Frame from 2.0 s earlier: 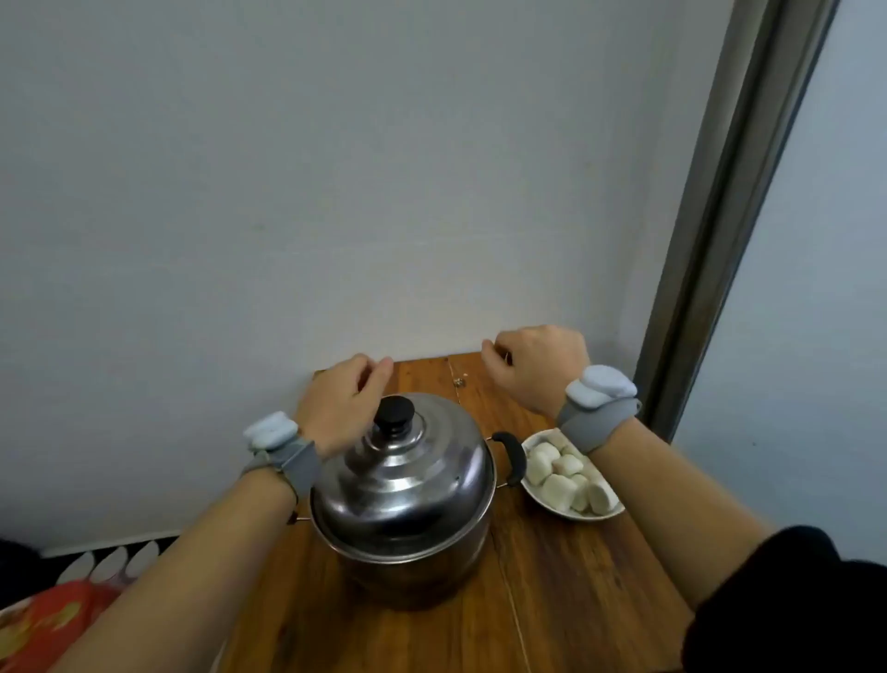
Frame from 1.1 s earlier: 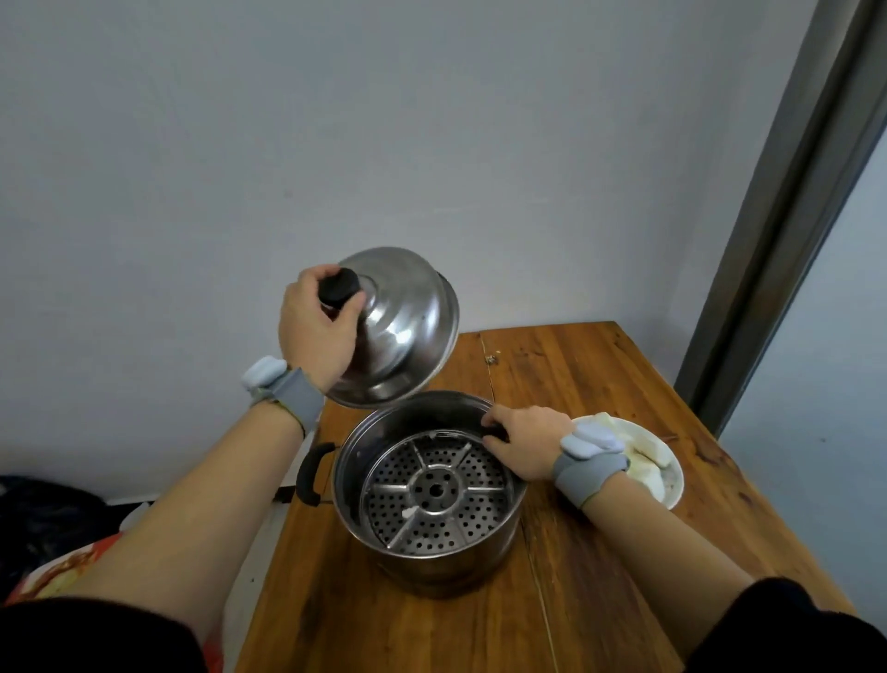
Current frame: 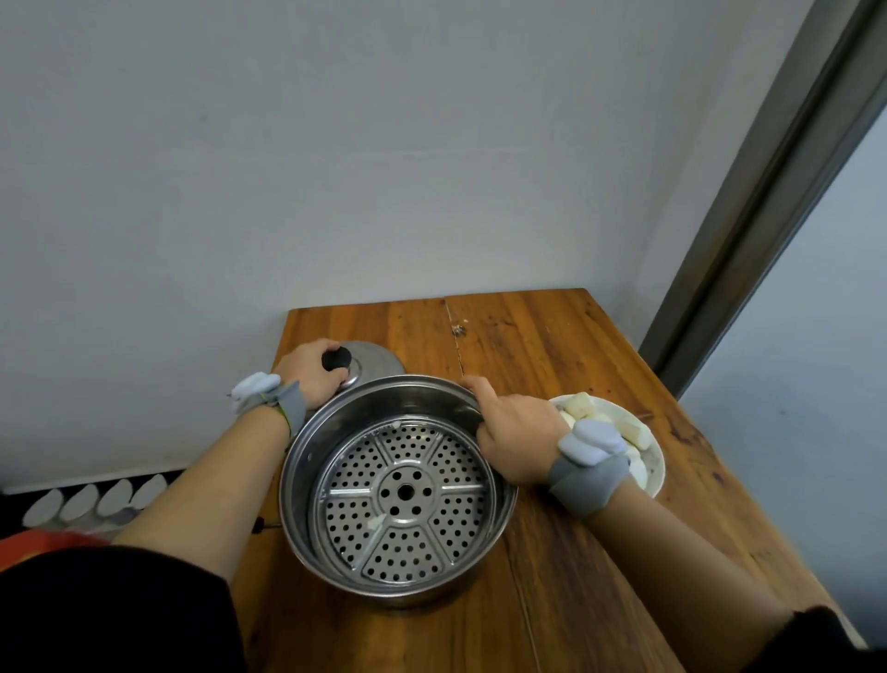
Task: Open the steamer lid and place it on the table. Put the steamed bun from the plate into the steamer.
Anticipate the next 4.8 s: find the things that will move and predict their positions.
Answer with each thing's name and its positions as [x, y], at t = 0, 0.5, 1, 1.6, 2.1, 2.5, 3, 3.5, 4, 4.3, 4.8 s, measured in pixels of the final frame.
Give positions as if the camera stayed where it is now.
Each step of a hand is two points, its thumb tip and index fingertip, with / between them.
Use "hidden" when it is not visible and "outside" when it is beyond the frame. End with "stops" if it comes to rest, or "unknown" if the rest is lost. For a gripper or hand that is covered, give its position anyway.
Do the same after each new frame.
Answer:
steel steamer lid with black knob: [353, 368] [330, 374] stops
white steamed bun: hidden hidden hidden [602, 473] [601, 421] [404, 410] [375, 438] stops
white steamed bun: hidden hidden hidden [655, 469] [658, 397] [506, 377] [422, 435] [411, 429] stops
left hand: [347, 370]/[338, 346] [465, 359]/[463, 352] [640, 473]/[635, 442] [601, 478]/[597, 460] [622, 438]/[607, 401] [421, 428]/[400, 397] [382, 451]/[374, 423] [366, 427]/[375, 415] [496, 412]/[499, 408] [638, 450]/[632, 443] [634, 488]/[622, 456]
right hand: [474, 413]/[459, 377] [598, 399]/[579, 389] [657, 488]/[627, 455] [661, 477]/[666, 453] [671, 404]/[670, 378] [510, 396]/[508, 355] [425, 444]/[419, 415] [437, 426]/[418, 406] [580, 396]/[557, 391] [658, 441]/[640, 428] [642, 455]/[632, 416]

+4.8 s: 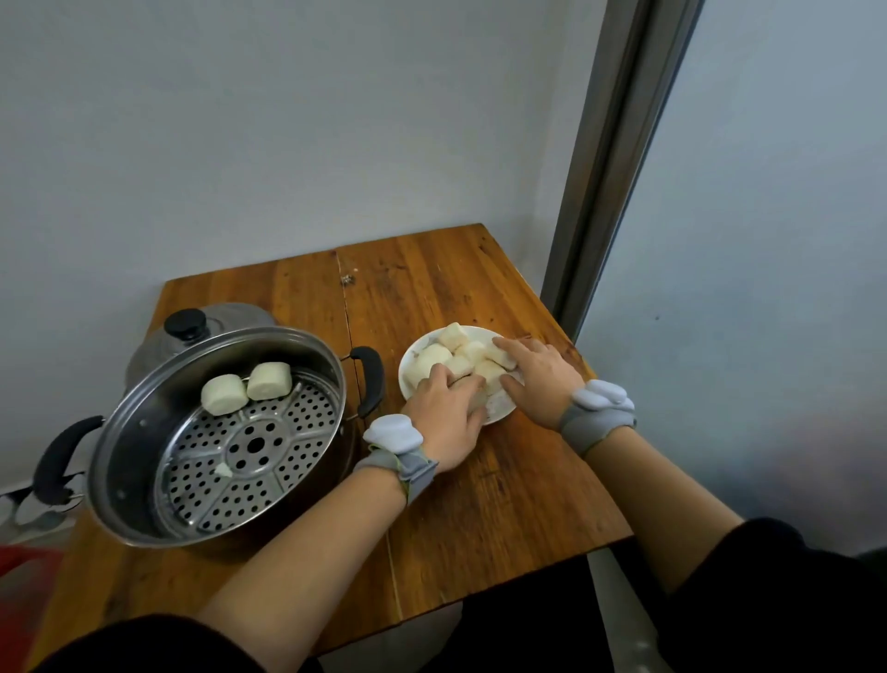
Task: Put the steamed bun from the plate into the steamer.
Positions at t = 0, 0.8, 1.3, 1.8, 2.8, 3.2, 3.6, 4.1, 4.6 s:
white steamed bun: [473, 394] [474, 397] [455, 367] [265, 338] hidden hidden [183, 434] stops
white steamed bun: [500, 355] [522, 352] [523, 331] [386, 297] [303, 394] [309, 404] stops
left hand: [486, 403]/[480, 376] [472, 404]/[481, 380] [469, 376]/[473, 357] [275, 340]/[288, 325] [166, 412]/[183, 390] [266, 346]/[278, 336] [423, 355]/[437, 339] [435, 403]/[444, 367] [435, 403]/[443, 373]
right hand: [503, 373]/[496, 338] [518, 358]/[512, 335] [519, 343]/[517, 320] [377, 317]/[356, 285] [275, 401]/[261, 365] [387, 317]/[361, 305] [505, 334]/[481, 322] [507, 396]/[477, 370] [490, 402]/[485, 382]

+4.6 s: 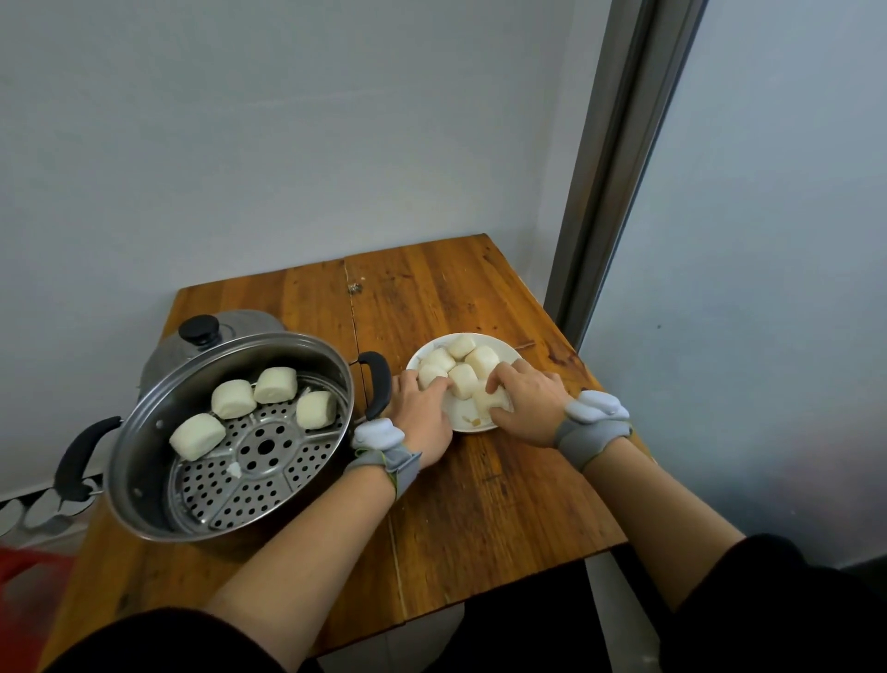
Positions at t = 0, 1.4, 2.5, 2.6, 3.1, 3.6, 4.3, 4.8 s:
white steamed bun: [431, 376] [201, 459] [206, 474] stops
white steamed bun: [489, 398] [263, 404] [281, 422] stops
white steamed bun: hidden hidden [436, 372] [437, 372] [439, 369] [441, 367] [463, 349] [270, 396]
white steamed bun: [482, 361] [482, 361] [482, 361] [482, 361] [482, 361] [494, 382] [515, 337] [364, 328]
left hand: [440, 408]/[448, 379] [207, 471]/[198, 440] [423, 348]/[425, 334] [446, 351]/[448, 338] [454, 372]/[455, 342] [446, 390]/[452, 371] [455, 369]/[455, 351] [281, 411]/[262, 377]
right hand: [493, 407]/[488, 388] [250, 421]/[267, 385] [494, 326]/[485, 318] [510, 332]/[502, 326] [512, 363]/[490, 339] [489, 387]/[485, 367] [502, 347]/[511, 318] [348, 348]/[362, 303]

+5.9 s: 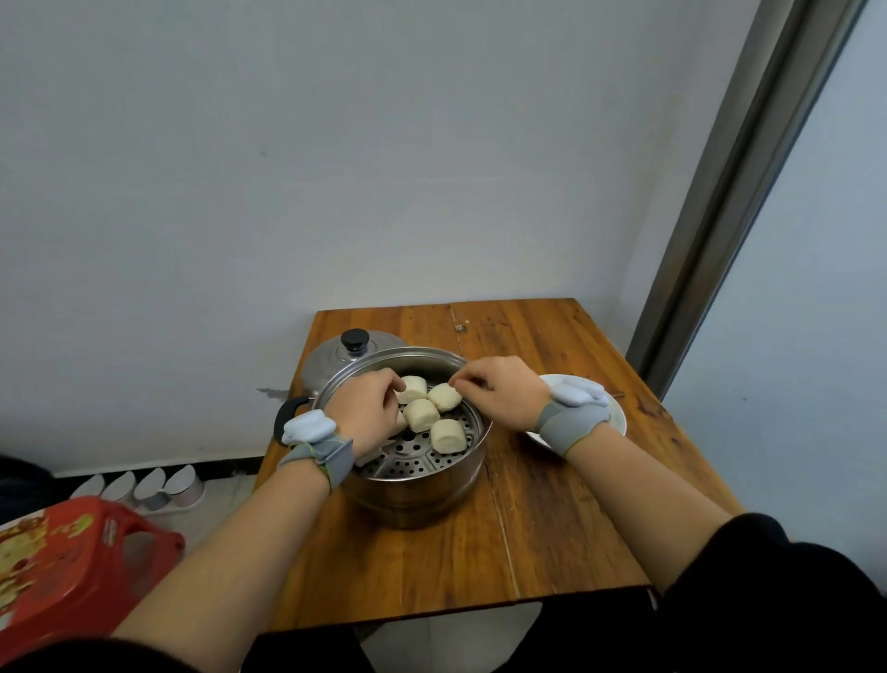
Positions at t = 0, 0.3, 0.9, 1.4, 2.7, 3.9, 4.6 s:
white steamed bun: [567, 423] [567, 423] [567, 423] [567, 427] [559, 417] [414, 459] [383, 466]
white steamed bun: [573, 391] [573, 391] [573, 391] [573, 391] [627, 395] [530, 353] [419, 433]
left hand: [390, 391]/[402, 385] [444, 375]/[453, 372] [571, 403]/[580, 401] [584, 448]/[579, 431] [560, 424]/[566, 414] [410, 455]/[418, 441] [342, 386]/[337, 411]
right hand: [459, 382]/[451, 385] [533, 357]/[522, 359] [635, 390]/[621, 390] [636, 412]/[621, 409] [616, 397]/[615, 392] [520, 360]/[529, 327] [412, 446]/[404, 423]

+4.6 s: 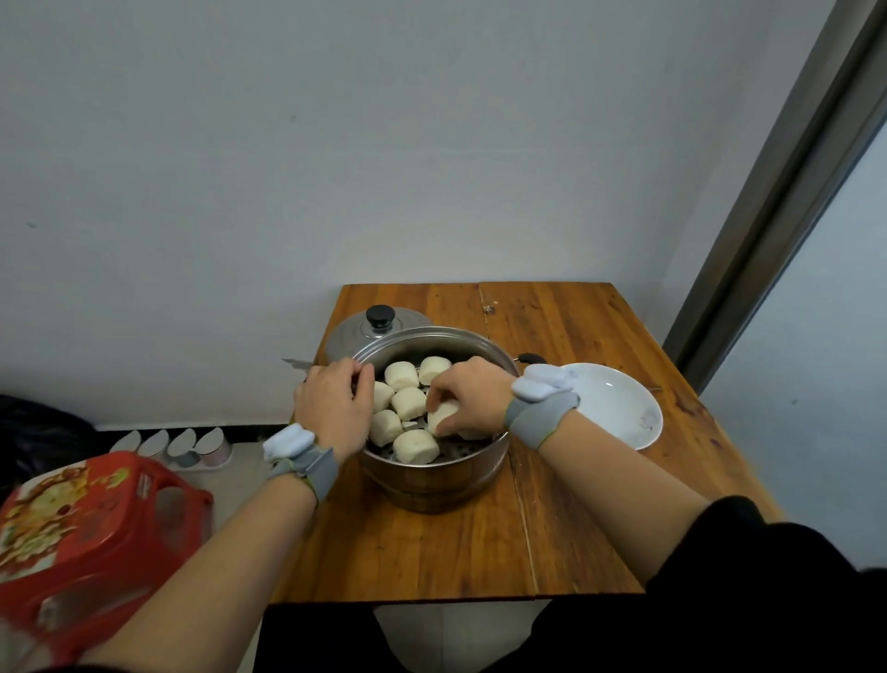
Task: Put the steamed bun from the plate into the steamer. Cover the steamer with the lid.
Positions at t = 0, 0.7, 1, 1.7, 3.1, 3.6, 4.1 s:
steel steamer lid with black knob: [377, 330] [377, 330] [377, 330] [379, 338] [402, 270] [419, 370] [427, 382]
left hand: [367, 364]/[361, 389] [354, 321]/[363, 362] [314, 333]/[327, 319] [348, 334]/[345, 346] [339, 258]/[330, 262] [355, 330]/[345, 347] [369, 353]/[347, 364]
right hand: [435, 430]/[428, 405] [456, 315]/[480, 355] [476, 309]/[460, 299] [417, 331]/[423, 329] [457, 242]/[475, 201] [446, 318]/[478, 304] [457, 338]/[486, 315]

